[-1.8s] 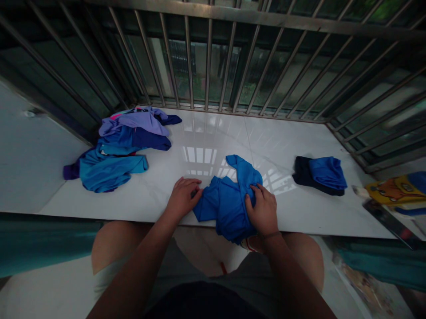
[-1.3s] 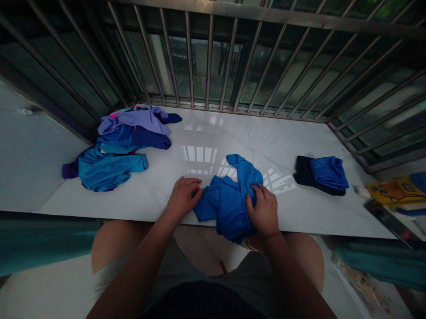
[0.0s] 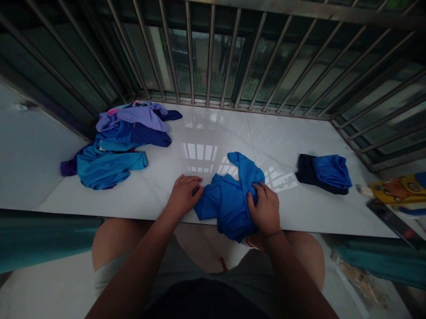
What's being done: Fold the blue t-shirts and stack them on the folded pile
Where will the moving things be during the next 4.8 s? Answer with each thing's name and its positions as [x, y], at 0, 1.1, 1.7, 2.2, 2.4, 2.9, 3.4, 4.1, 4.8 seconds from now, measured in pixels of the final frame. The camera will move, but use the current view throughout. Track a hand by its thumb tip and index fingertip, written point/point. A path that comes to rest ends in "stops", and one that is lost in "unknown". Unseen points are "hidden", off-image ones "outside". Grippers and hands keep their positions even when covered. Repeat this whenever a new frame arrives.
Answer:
blue t-shirt with white logos: [232, 198] [232, 198] [232, 198] [232, 198] [232, 198] [232, 198] [232, 198] [232, 200] [213, 213]
right hand: [250, 193]/[252, 185] [250, 193]/[252, 185] [250, 192]/[252, 185] [250, 193]/[252, 185] [250, 193]/[252, 185] [250, 193]/[252, 185] [250, 193]/[252, 185] [249, 197]/[251, 193] [239, 202]/[236, 200]

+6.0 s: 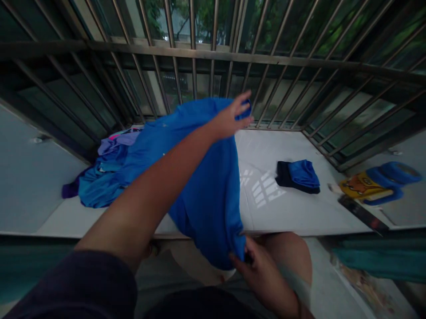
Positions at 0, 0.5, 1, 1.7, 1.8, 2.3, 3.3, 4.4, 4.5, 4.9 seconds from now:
blue t-shirt with white logos: [197, 180] [201, 197] [209, 202] [211, 203] [212, 203] [216, 207] [207, 205] stops
left hand: [247, 118]/[246, 96] [189, 215]/[190, 201] [176, 236]/[178, 219] [197, 210]/[198, 201] [217, 203]/[218, 191] [225, 185]/[225, 177] [246, 194]/[249, 187] [245, 193]/[247, 183] [245, 193]/[247, 183] unknown
right hand: [230, 254]/[229, 251] [234, 233]/[230, 230] [231, 204]/[232, 191] [226, 212]/[224, 197] [231, 207]/[228, 196] [276, 204]/[281, 205] [260, 227]/[256, 215] [272, 237]/[270, 236] unknown

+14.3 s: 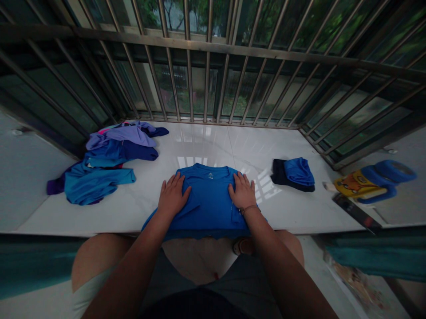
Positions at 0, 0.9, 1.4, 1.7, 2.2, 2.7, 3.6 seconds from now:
blue t-shirt with white logos: [206, 202] [207, 208] [208, 215] [207, 217] [205, 198] [206, 208] [203, 210]
left hand: [188, 186]/[184, 176] [205, 176]/[205, 175] [182, 203]/[188, 202] [176, 204]/[185, 199] [185, 158]/[181, 159] [172, 204]/[176, 204] [165, 182]/[167, 178]
right hand: [231, 184]/[234, 174] [233, 181]/[240, 171] [240, 188]/[237, 187] [233, 197]/[228, 184] [234, 163]/[234, 164] [248, 202]/[244, 202] [249, 194]/[251, 193]

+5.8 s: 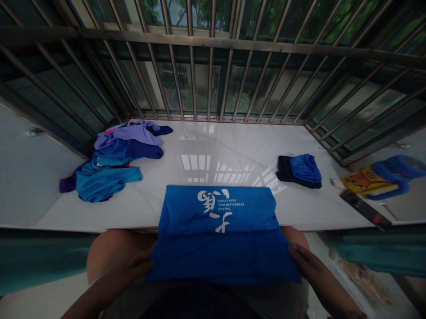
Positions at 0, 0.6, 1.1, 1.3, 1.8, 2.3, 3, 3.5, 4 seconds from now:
blue t-shirt with white logos: [221, 233] [220, 207] [249, 207] [243, 207] [230, 208] [231, 210] [301, 165] [306, 168] [306, 168]
left hand: [153, 260]/[158, 256] [178, 214]/[178, 205] [180, 216]/[184, 206] [187, 221]/[192, 212] [196, 231]/[202, 219] [185, 209]/[187, 200] [185, 209]/[188, 200] [184, 209]/[187, 200] [124, 186]/[115, 182]
right hand: [288, 246]/[282, 248] [266, 208]/[275, 200] [298, 198]/[303, 196] [271, 192]/[268, 182] [223, 234]/[212, 208] [242, 205]/[238, 198] [296, 161]/[297, 148] [255, 201]/[260, 192] [257, 203]/[255, 196]

